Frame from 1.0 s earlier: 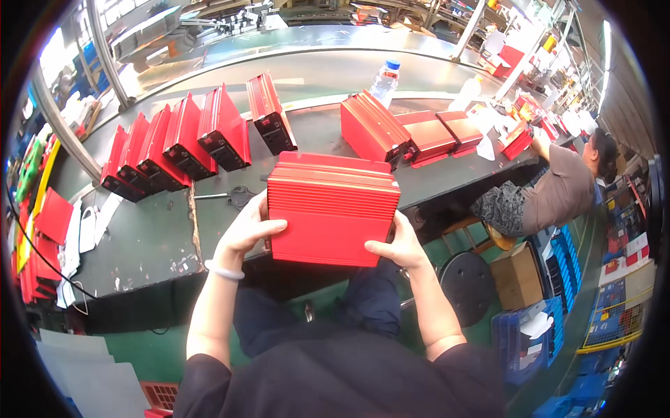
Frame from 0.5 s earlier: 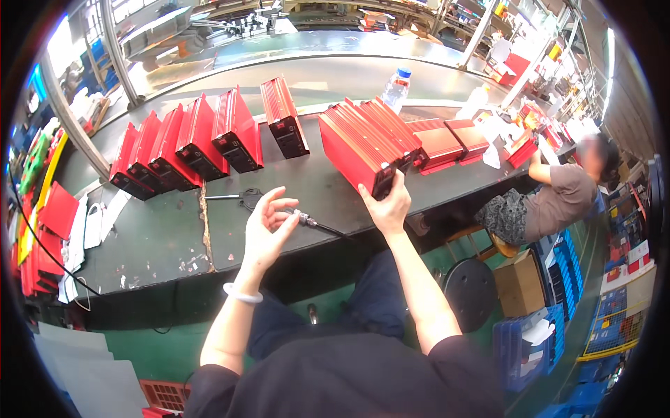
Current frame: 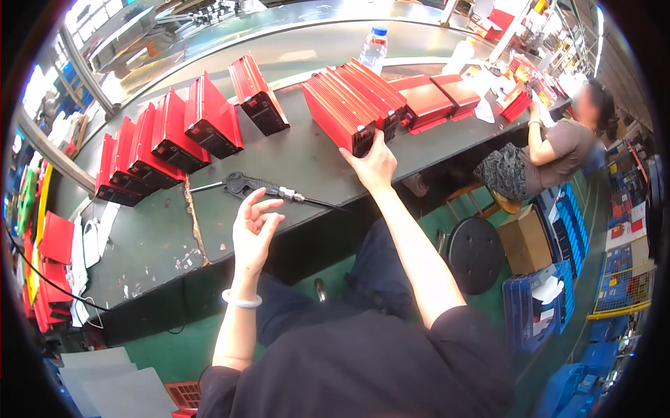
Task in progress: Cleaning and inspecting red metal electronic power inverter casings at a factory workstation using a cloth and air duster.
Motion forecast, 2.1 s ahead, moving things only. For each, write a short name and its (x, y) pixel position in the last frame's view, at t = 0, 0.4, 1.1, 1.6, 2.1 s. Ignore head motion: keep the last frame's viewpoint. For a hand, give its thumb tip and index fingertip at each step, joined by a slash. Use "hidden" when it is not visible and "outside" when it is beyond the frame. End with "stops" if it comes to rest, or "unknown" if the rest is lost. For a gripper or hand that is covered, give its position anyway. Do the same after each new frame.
red metal inverter casing: (258, 95) (258, 95) (258, 90) (274, 85) (247, 260)
left hand: (278, 216)/(264, 190) (266, 235)/(267, 222) (259, 264)/(262, 257) (252, 268)/(248, 257) (242, 309)/(200, 251)
right hand: (344, 150)/(372, 130) (376, 186)/(372, 189) (252, 116)/(281, 89) (272, 102)/(296, 86) (307, 265)/(268, 204)

